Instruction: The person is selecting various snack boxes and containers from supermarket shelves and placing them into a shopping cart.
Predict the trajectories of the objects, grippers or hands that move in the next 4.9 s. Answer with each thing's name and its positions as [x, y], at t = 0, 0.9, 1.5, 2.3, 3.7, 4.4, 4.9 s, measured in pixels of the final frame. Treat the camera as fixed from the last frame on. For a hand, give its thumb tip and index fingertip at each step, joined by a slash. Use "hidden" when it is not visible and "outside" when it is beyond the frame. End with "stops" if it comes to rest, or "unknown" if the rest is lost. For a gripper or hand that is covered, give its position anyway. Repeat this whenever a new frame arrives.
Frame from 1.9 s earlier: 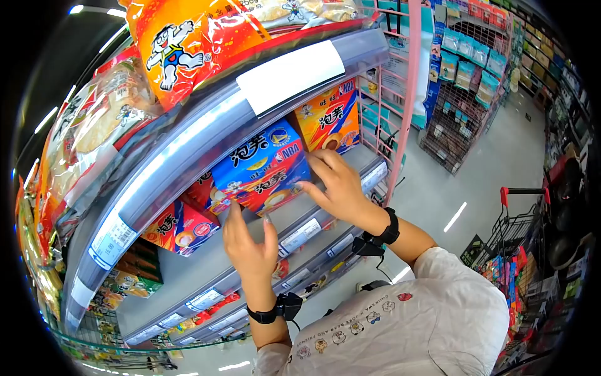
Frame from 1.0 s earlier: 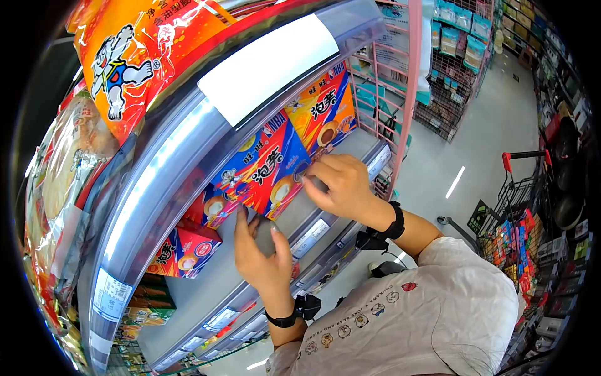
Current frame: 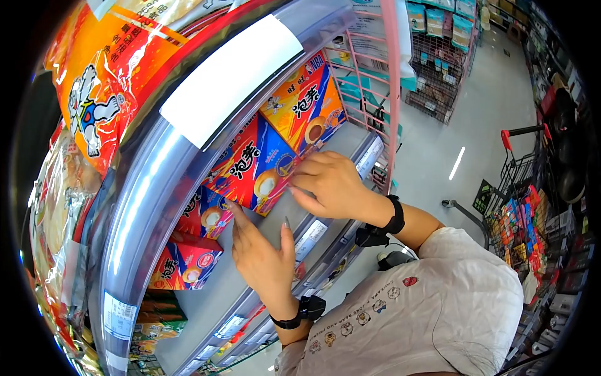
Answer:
shopping cart with red corners: [515, 207] [515, 207] [515, 207] [515, 207] [541, 222] [531, 215] [526, 213]
left hand: [283, 225]/[234, 204] [278, 227]/[256, 210] [280, 229]/[254, 208] [374, 282]/[376, 272] [541, 250]/[535, 258] [539, 229]/[532, 236] [545, 245]/[538, 240]
right hand: [298, 191]/[300, 184] [298, 192]/[300, 176] [300, 190]/[298, 171] [396, 263]/[396, 249] [541, 279]/[538, 277] [544, 263]/[540, 263] [546, 264]/[542, 268]

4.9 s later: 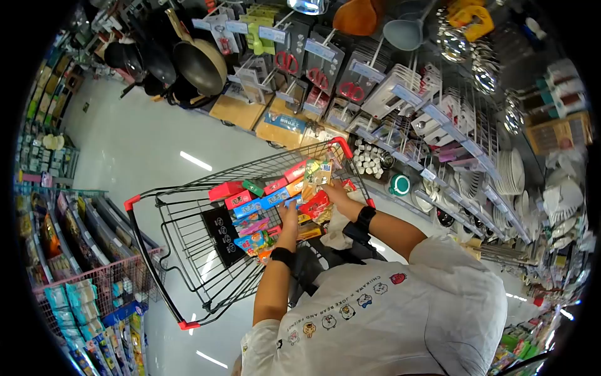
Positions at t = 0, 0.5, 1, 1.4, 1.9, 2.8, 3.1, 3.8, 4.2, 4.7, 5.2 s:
green NBA wafer roll box: [317, 176] [314, 177] [279, 193] [292, 312] outside outside outside outside outside outside outside
left hand: [294, 199]/[285, 200] [305, 199]/[299, 198] [307, 221]/[284, 211] [344, 317]/[324, 332] outside outside outside outside outside outside outside
right hand: [322, 186]/[325, 184] [316, 186]/[315, 187] [298, 191]/[291, 189] [310, 303]/[292, 302] outside outside outside outside outside outside outside

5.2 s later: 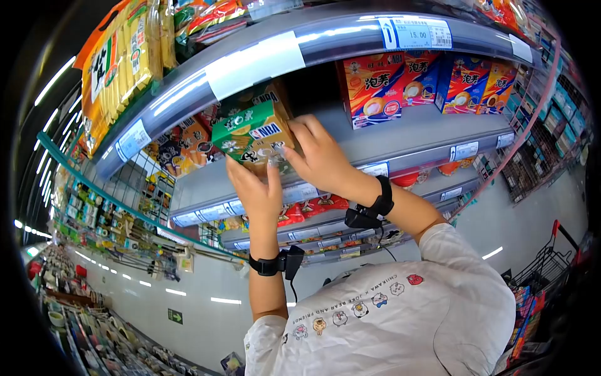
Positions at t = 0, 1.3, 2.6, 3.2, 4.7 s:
green NBA wafer roll box: [254, 136] [261, 130] [263, 126] stops
left hand: [271, 164]/[231, 148] [271, 152]/[230, 134] [279, 161]/[235, 131] [280, 158]/[230, 129] [278, 158]/[248, 149]
right hand: [287, 149]/[291, 126] [276, 129]/[292, 82] [267, 126]/[261, 85] [266, 127]/[265, 85] [287, 123]/[257, 81]

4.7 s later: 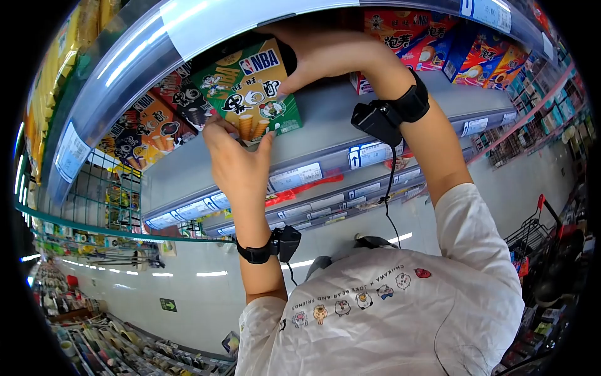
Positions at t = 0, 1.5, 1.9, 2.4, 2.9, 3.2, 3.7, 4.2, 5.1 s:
green NBA wafer roll box: [248, 92] [266, 97] [266, 97] hidden hidden hidden hidden hidden hidden
left hand: [270, 135]/[230, 128] [353, 209]/[322, 181] [449, 223]/[458, 197] [497, 246]/[499, 233] [510, 279]/[513, 271] [528, 274]/[534, 269] [515, 292]/[512, 289] [499, 302]/[497, 301] [496, 305]/[493, 302]
right hand: [285, 90]/[240, 33] [405, 202]/[411, 134] [476, 226]/[487, 206] [510, 275]/[512, 269] [506, 300]/[501, 300] [518, 289]/[521, 294] [517, 297]/[513, 299] [495, 317]/[495, 316] [492, 317]/[493, 315]

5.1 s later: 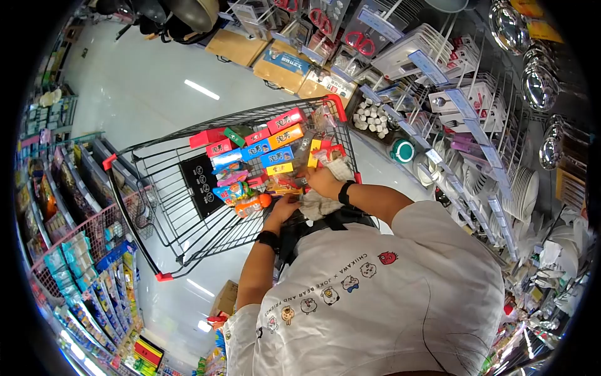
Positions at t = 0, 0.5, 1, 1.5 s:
dark brown wafer roll box: [295, 190] [293, 185] [281, 181] [256, 238]
left hand: [301, 204]/[295, 195] [296, 198]/[287, 184] [283, 186]/[275, 177] [261, 245]/[247, 239]
right hand: [315, 181]/[311, 175] [309, 182]/[307, 179] [295, 177]/[292, 173] [271, 225]/[246, 210]

